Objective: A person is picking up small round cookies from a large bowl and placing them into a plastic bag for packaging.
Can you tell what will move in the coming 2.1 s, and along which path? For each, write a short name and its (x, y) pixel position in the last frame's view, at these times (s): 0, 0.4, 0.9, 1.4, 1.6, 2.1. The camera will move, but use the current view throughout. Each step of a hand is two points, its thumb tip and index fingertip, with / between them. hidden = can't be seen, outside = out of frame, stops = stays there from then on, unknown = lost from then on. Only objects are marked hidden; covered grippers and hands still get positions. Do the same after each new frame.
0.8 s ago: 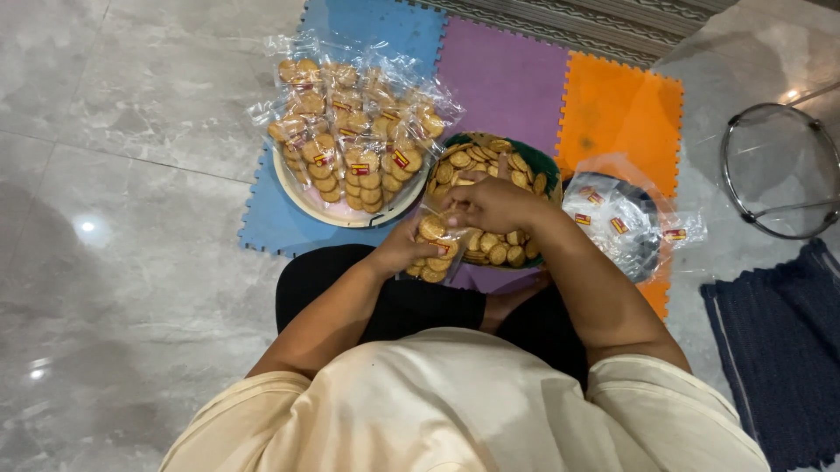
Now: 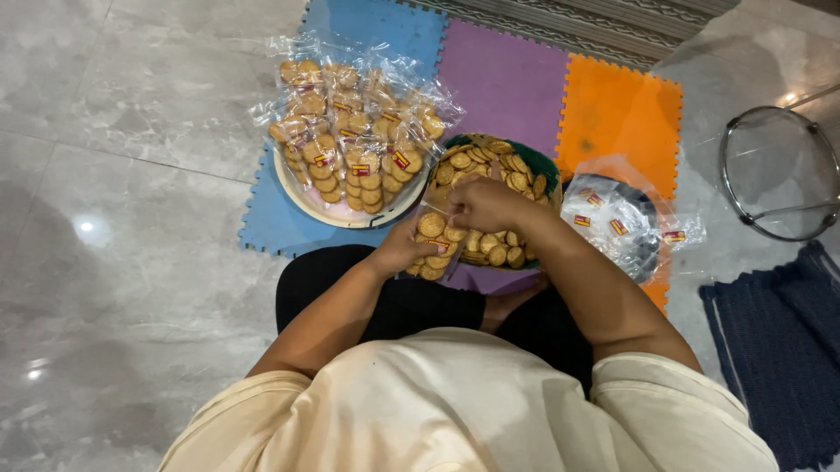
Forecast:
left hand: (443, 255)/(441, 228) (444, 242)/(439, 220) (445, 224)/(444, 220) (446, 225)/(447, 212) (434, 215)/(437, 209) (431, 208)/(439, 213)
right hand: (453, 223)/(458, 217) (452, 223)/(444, 216) (459, 216)/(465, 204) (475, 221)/(480, 216) (474, 221)/(473, 222) (476, 222)/(475, 225)

